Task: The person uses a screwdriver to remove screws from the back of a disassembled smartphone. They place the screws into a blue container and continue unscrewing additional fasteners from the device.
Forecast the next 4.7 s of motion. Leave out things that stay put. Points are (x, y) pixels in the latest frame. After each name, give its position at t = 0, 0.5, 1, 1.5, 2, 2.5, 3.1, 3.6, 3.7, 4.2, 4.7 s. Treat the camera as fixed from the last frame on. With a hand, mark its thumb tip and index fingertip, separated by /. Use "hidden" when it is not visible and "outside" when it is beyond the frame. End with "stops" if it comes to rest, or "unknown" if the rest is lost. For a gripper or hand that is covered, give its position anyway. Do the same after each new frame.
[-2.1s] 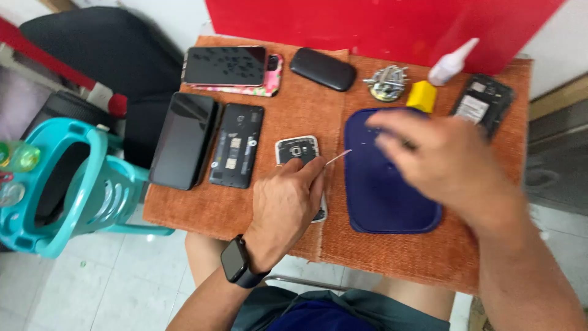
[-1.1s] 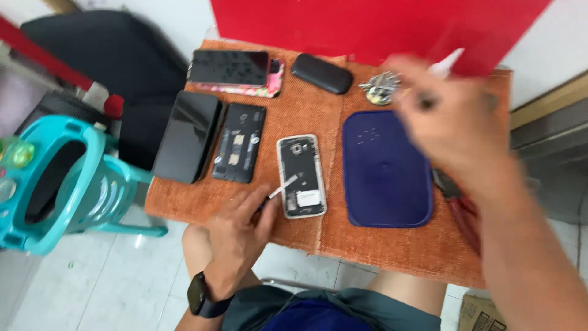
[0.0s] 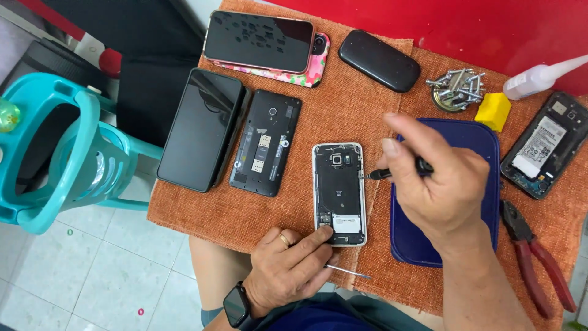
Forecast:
black precision screwdriver: (397, 171) (383, 177) (380, 175) (386, 187) (370, 190) (351, 185) (347, 184) (349, 185) (348, 184) (328, 178) (308, 171)
right hand: (389, 140)/(391, 113) (367, 151)/(365, 137) (348, 158)/(354, 141) (357, 165)/(354, 142) (349, 172)/(347, 151) (337, 168)/(338, 144) (338, 166)/(340, 143) (334, 168)/(337, 146) (335, 167)/(336, 145) (298, 175)/(292, 160) (290, 170)/(311, 165)

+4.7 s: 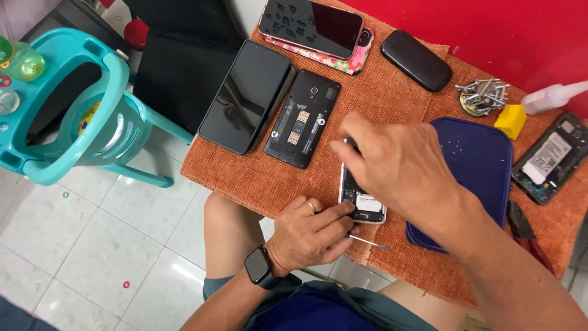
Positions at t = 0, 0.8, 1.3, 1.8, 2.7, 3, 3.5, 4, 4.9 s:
black precision screwdriver: (351, 144) hidden hidden (361, 150) (356, 150) (356, 150) (359, 149) stops
right hand: (333, 141)/(355, 139) (348, 151)/(323, 123) (349, 149)/(328, 118) (351, 155)/(329, 127) (349, 154)/(323, 126) (347, 153)/(322, 131) (349, 149)/(330, 128) (351, 140)/(329, 126) (351, 141)/(335, 124)

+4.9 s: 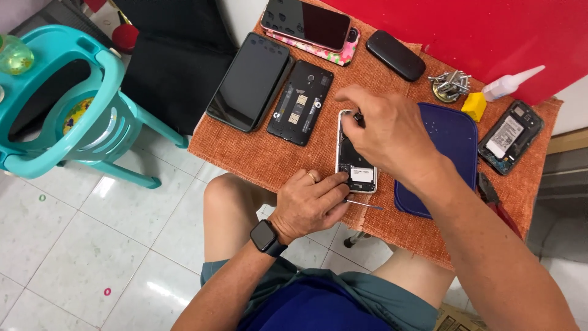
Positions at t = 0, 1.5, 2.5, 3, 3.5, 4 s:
right hand: (348, 114)/(334, 99) (345, 127)/(327, 107) (344, 123)/(321, 103) (344, 114)/(332, 98) (339, 116)/(335, 100) (348, 124)/(321, 97)

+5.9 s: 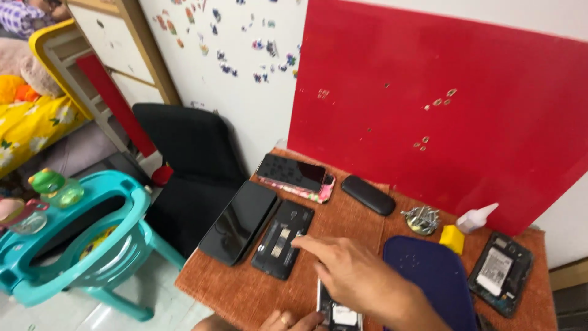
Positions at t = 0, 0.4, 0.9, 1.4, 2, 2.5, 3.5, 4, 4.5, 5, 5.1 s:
right hand: (318, 265)/(296, 243) (325, 267)/(303, 246) (323, 260)/(308, 246) (319, 263)/(311, 261) (323, 265)/(304, 251) (325, 261)/(303, 242) (327, 262)/(296, 247) (313, 254)/(311, 247) (326, 259)/(298, 243) (319, 257)/(310, 246) (322, 258)/(312, 245)

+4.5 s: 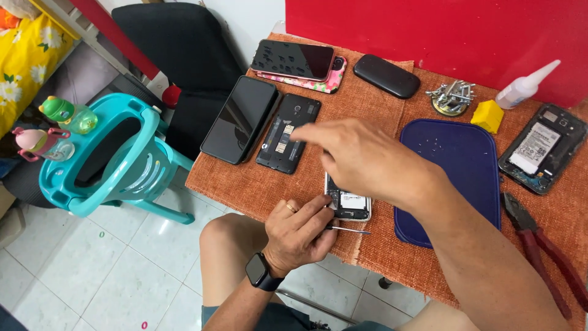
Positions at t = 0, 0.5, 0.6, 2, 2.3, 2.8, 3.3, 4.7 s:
right hand: (328, 148)/(297, 135) (320, 148)/(312, 138) (324, 149)/(314, 136) (333, 158)/(292, 150) (332, 153)/(296, 141) (337, 144)/(317, 143) (337, 152)/(315, 157) (328, 145)/(314, 145)

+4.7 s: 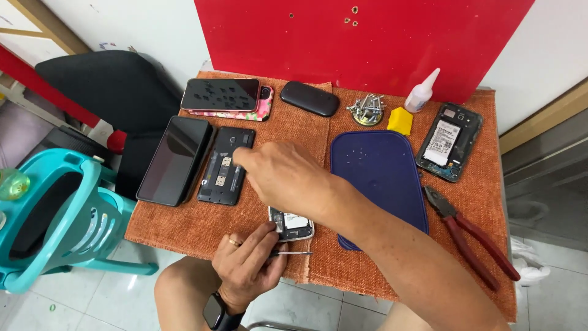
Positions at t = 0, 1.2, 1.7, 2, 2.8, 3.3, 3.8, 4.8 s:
right hand: (259, 171)/(246, 173) (257, 170)/(262, 177) (267, 174)/(230, 174) (268, 177)/(236, 174) (253, 174)/(256, 181) (265, 181)/(231, 172) (253, 175)/(249, 164) (256, 180)/(256, 181)

